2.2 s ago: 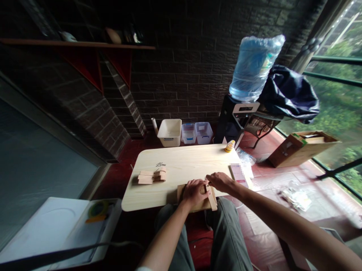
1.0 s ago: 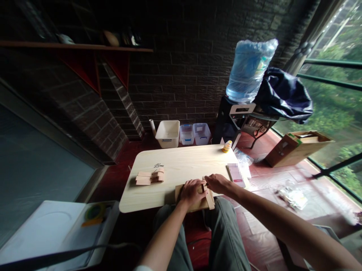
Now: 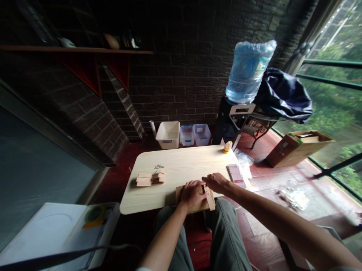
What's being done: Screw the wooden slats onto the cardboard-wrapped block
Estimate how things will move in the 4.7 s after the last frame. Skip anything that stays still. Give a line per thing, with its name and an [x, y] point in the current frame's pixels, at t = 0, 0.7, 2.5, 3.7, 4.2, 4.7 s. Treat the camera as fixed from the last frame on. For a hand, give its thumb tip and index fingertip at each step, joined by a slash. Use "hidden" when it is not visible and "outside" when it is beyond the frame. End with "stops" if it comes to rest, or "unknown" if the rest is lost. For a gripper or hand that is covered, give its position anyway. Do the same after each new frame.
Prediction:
small yellow and black screwdriver: hidden hidden hidden [210, 183] [217, 181] [219, 193]

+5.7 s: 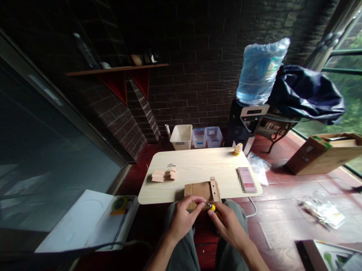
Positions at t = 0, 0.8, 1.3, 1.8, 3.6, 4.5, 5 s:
small yellow and black screwdriver: [212, 207] [213, 216] [210, 215] [225, 200] [233, 192] [235, 193] [232, 204]
small dark screw: hidden hidden hidden hidden [169, 163] [203, 187] [212, 197]
left hand: [204, 203]/[205, 203] [207, 213]/[207, 207] [206, 212]/[207, 211] [172, 169]/[177, 171] [170, 165]/[169, 163] [206, 186]/[205, 187] [212, 195]/[212, 197]
right hand: [210, 213]/[205, 207] [210, 222]/[205, 212] [205, 219]/[201, 218] [219, 203]/[217, 200] [226, 191]/[226, 191] [230, 194]/[227, 199] [226, 200]/[226, 209]

